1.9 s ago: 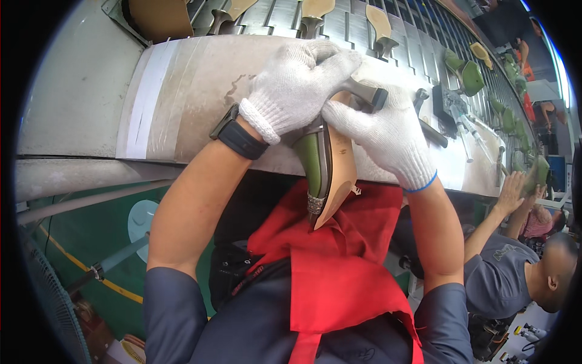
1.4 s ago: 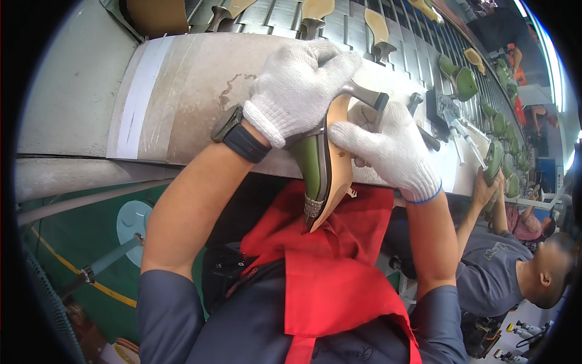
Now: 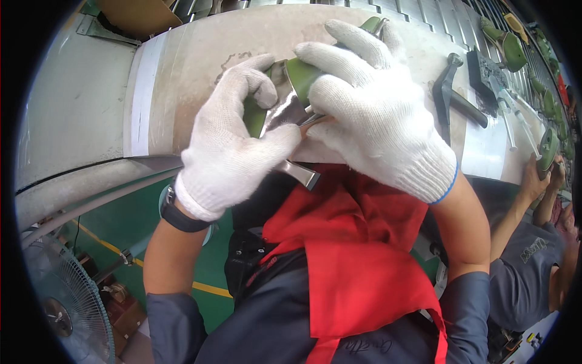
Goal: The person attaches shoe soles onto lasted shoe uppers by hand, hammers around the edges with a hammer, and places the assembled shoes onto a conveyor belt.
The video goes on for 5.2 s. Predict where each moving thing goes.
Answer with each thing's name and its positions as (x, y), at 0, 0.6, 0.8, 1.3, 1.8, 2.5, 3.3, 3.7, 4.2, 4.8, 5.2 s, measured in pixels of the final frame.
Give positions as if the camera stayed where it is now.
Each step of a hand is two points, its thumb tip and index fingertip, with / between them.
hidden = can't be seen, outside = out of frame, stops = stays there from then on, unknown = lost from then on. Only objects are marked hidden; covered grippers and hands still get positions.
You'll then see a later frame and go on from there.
green lasted high-heel shoe with tan sole: (300, 96) (306, 93) (293, 109) (326, 91) (344, 87) (351, 79) (343, 80) (345, 81) (349, 84) (342, 81) (308, 86)
black cobbler's hammer: (452, 96) (452, 96) (452, 96) (453, 96) (463, 109) (427, 103) (433, 64) (435, 23) (427, 101) (372, 147) (358, 157)
left hand: (282, 126)/(266, 98) (286, 122)/(273, 99) (307, 120)/(293, 71) (306, 114)/(306, 47) (330, 114)/(359, 26) (339, 129)/(371, 37) (329, 117)/(346, 18) (329, 120)/(348, 23) (342, 111)/(351, 20) (336, 109)/(341, 22) (295, 81)/(313, 38)
right hand: (321, 127)/(328, 96) (326, 130)/(335, 107) (321, 124)/(317, 98) (461, 106)/(458, 79) (454, 91)/(432, 72) (410, 99)/(403, 74) (395, 67)/(390, 41) (398, 15)/(392, 7) (401, 102)/(404, 61) (341, 131)/(354, 95) (329, 143)/(334, 106)

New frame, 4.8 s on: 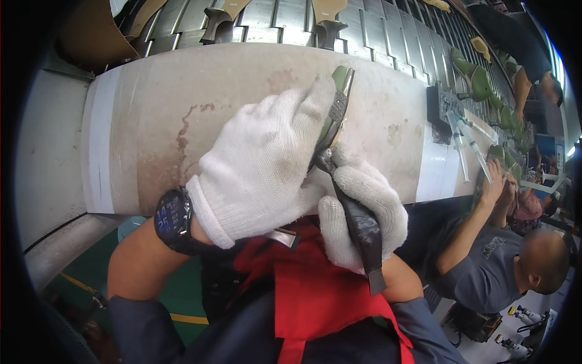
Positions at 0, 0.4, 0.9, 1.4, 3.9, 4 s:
green lasted high-heel shoe with tan sole: (323, 146) (290, 153) (291, 153) (301, 145) (228, 174) (230, 173)
black cobbler's hammer: (356, 217) (344, 226) (330, 242) (464, 174) (363, 242) (370, 241)
left hand: (314, 170)/(327, 80) (278, 148)/(294, 96) (282, 145)/(297, 97) (323, 156)/(309, 73) (290, 213)/(257, 186) (291, 215)/(257, 187)
right hand: (323, 198)/(341, 170) (312, 209)/(321, 181) (293, 227)/(295, 204) (438, 156)/(441, 127) (327, 239)/(323, 214) (331, 239)/(327, 214)

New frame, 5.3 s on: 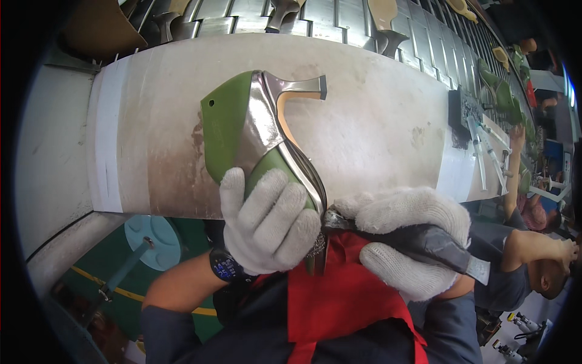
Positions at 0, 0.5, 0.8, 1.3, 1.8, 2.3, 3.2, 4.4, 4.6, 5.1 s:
green lasted high-heel shoe with tan sole: (273, 159) (274, 164) (277, 166) (275, 165) (264, 162) (261, 161) (266, 151) (160, 143) (175, 146) (238, 205)
black cobbler's hammer: (409, 241) (392, 141) (381, 124) (367, 89) (372, 116) (392, 219) (398, 175) (378, 115) (365, 130) (365, 130)
left hand: (304, 210)/(310, 206) (319, 212)/(320, 218) (326, 221)/(328, 221) (326, 224)/(331, 218) (301, 203)/(306, 203) (313, 213)/(302, 202) (310, 204)/(317, 192) (97, 224)/(103, 139) (69, 199)/(92, 130) (103, 164)/(155, 120)
right hand: (365, 251)/(371, 216) (353, 163)/(347, 139) (350, 149)/(342, 127) (331, 110)/(313, 93) (328, 135)/(322, 139) (368, 225)/(347, 201) (396, 169)/(358, 151) (408, 145)/(424, 131) (330, 220)/(315, 185) (333, 210)/(280, 173)

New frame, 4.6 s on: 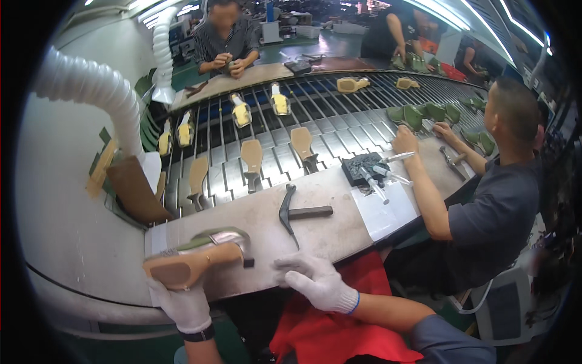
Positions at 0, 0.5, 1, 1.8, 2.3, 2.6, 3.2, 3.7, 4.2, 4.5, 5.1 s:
green lasted high-heel shoe with tan sole: (202, 258) (232, 270) (232, 254) (214, 160) (224, 164) stops
left hand: (144, 278)/(155, 252) (166, 264)/(190, 248) (184, 255)/(179, 242) (224, 261)/(214, 251) (223, 261)/(215, 253) (222, 259)/(213, 253) (218, 261)/(210, 254) (201, 270)/(192, 256) unknown
right hand: (287, 272)/(277, 261) (274, 260)/(250, 256) (256, 252)/(243, 249) (219, 166)/(234, 150) (264, 200)/(267, 191) (265, 208)/(267, 205) (263, 211)/(265, 208) (256, 214)/(262, 212) (267, 213)/(267, 209) (267, 219)/(266, 215) (179, 184)/(178, 193)

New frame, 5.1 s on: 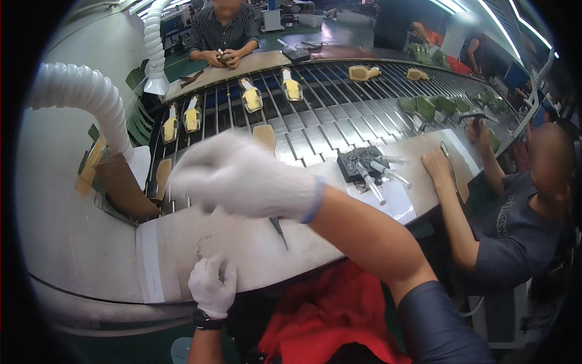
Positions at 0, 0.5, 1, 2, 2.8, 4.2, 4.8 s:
green lasted upper with yellow glued bottom: (250, 96) (250, 96) (250, 96) (249, 93) (207, 240) (207, 236) (202, 240)
tan sole with heel: (265, 138) (265, 138) (265, 138) (265, 138) (264, 141) (263, 207) (263, 207)
left hand: (229, 263)/(223, 257) (210, 241)/(209, 231) (260, 196)/(256, 187) (262, 207)/(258, 199) (216, 255)/(190, 227) (212, 247)/(187, 223) (211, 255)/(186, 228)
right hand: (180, 181)/(180, 189) (251, 199)/(248, 193) (272, 136)/(276, 134) (255, 110)/(269, 82) (267, 143)/(269, 135) (287, 219)/(287, 209) (253, 225)/(258, 237)

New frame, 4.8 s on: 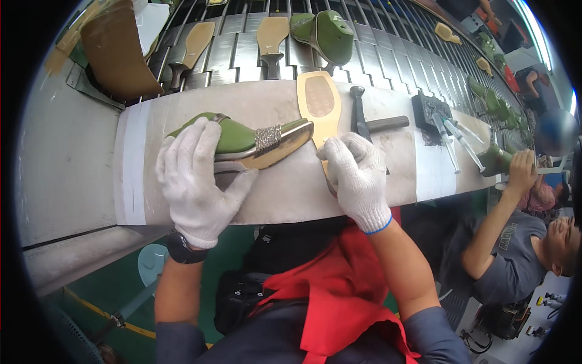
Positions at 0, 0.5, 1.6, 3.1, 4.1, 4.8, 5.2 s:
green lasted upper with yellow glued bottom: (238, 144) (243, 145) (235, 226) (211, 335) (221, 293) (235, 237) (199, 268)
tan sole with heel: (322, 116) (322, 121) (330, 235) (292, 247) (318, 230) (339, 180) (274, 275)
left hand: (239, 167)/(216, 120) (247, 157)/(244, 88) (222, 161)/(234, 48) outside/(282, 168) (182, 253)/(321, 116) (239, 210)/(288, 40) (175, 327)/(171, 251)
right hand: (324, 139)/(320, 155) (344, 179)/(354, 160) (323, 265)/(304, 263) (286, 291)/(261, 283) (308, 266)/(282, 252) (346, 193)/(305, 181) (274, 296)/(270, 289)

